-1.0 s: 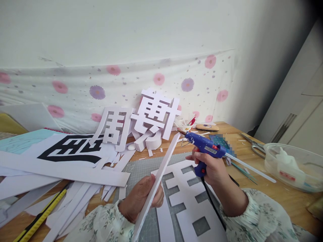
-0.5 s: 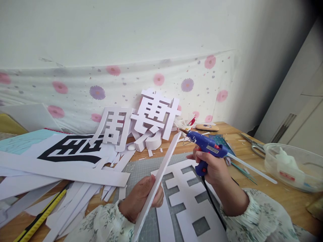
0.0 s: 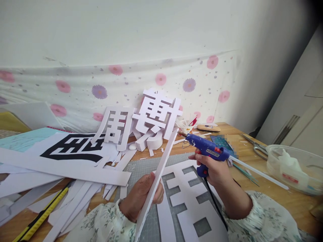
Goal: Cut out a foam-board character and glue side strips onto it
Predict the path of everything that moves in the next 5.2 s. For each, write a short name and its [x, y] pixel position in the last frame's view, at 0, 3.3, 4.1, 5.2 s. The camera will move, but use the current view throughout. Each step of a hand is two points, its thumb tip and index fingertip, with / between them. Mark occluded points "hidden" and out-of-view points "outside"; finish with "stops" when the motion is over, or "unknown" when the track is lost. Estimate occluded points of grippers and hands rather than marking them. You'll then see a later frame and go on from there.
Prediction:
blue hot glue gun: [207, 149] [283, 180] stops
white foam-board strip: [157, 180] [155, 159] [177, 156] [176, 160]
left hand: [155, 170]/[153, 200] [156, 163]/[159, 166] [152, 162]/[152, 165] [152, 163]/[153, 167]
right hand: [194, 155]/[198, 154] outside [197, 148]/[199, 149] [199, 153]/[200, 154]

